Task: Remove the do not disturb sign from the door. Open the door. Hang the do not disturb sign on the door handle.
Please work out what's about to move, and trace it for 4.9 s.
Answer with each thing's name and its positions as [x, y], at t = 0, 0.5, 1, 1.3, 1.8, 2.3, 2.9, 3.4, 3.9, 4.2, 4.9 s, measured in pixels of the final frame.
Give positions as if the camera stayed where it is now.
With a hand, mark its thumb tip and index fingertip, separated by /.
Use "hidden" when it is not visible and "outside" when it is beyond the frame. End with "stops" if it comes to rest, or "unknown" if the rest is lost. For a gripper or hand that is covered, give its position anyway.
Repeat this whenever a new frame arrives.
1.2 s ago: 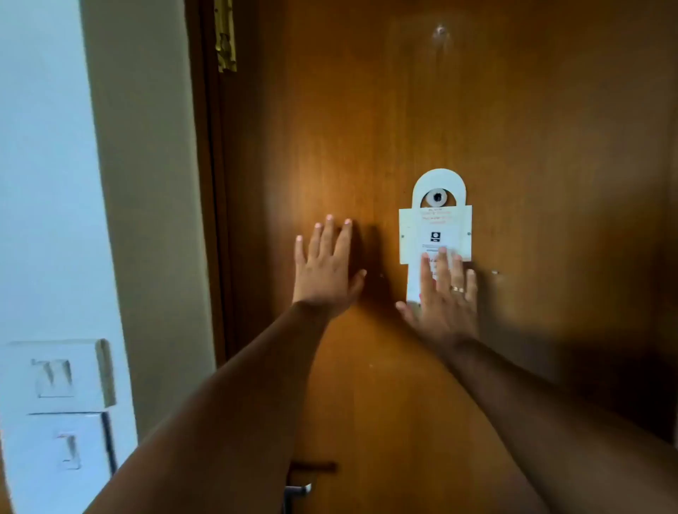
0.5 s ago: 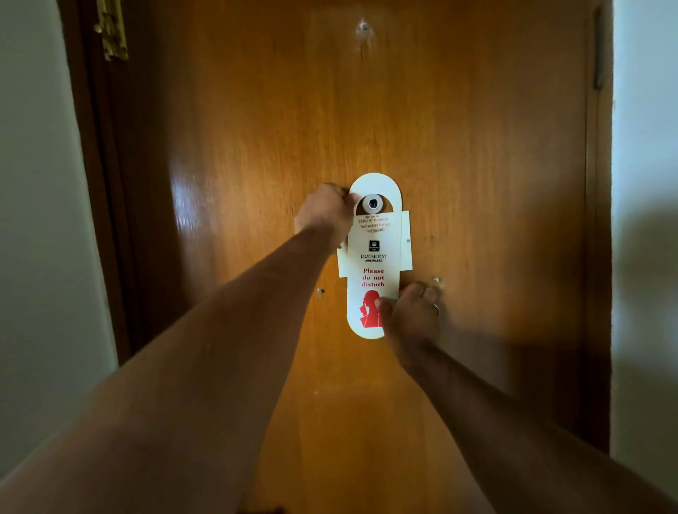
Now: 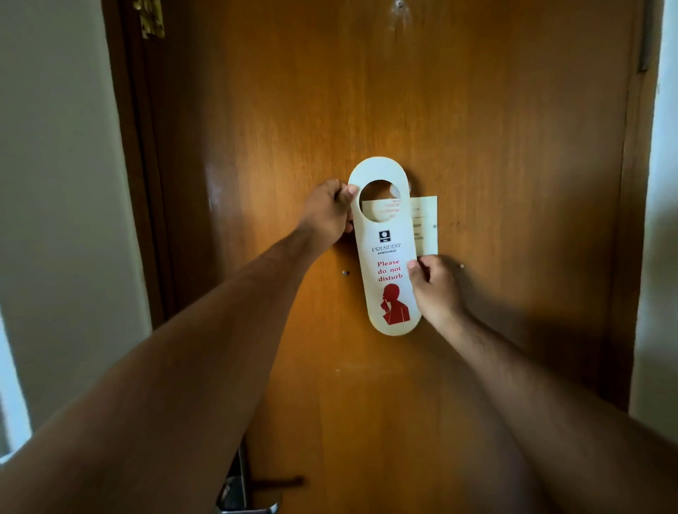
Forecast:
white do not disturb sign: [386, 247] [326, 298] [310, 394] [297, 431] [292, 494] outside hidden hidden hidden hidden hidden
brown wooden door: [392, 355] [392, 355] [392, 355] [389, 347] [379, 360] [379, 384] outside hidden hidden outside hidden
left hand: [352, 186]/[353, 200] [296, 230]/[295, 248] [276, 491]/[267, 504] outside outside outside unknown
right hand: [410, 262]/[411, 264] [339, 291]/[333, 292] [319, 387]/[316, 387] [309, 427]/[308, 427] [308, 492]/[313, 482] outside unknown

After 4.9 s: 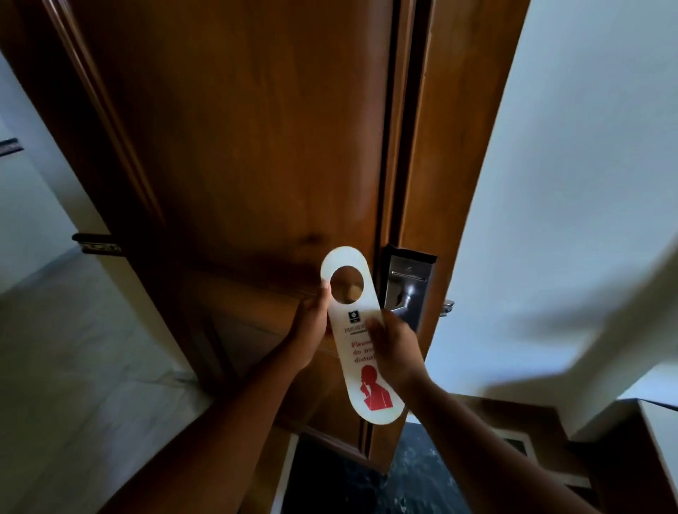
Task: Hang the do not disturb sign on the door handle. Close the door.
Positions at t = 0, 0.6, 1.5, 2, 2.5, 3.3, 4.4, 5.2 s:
white do not disturb sign: [358, 334] [390, 344] [401, 329] [398, 324] [398, 324] [398, 324] hidden hidden
brown wooden door: [286, 196] [286, 196] [286, 196] [284, 186] [285, 198] [221, 263] outside outside
left hand: [325, 283]/[342, 300] [367, 301]/[377, 323] [352, 322]/[345, 312] [380, 171]/[365, 118] [371, 177]/[356, 128] [234, 191]/outside unknown
right hand: [368, 318]/[364, 325] [403, 335]/[399, 342] [422, 331]/[435, 330] [355, 306]/[361, 298] [361, 315]/[359, 310] [325, 470]/[320, 392] outside outside

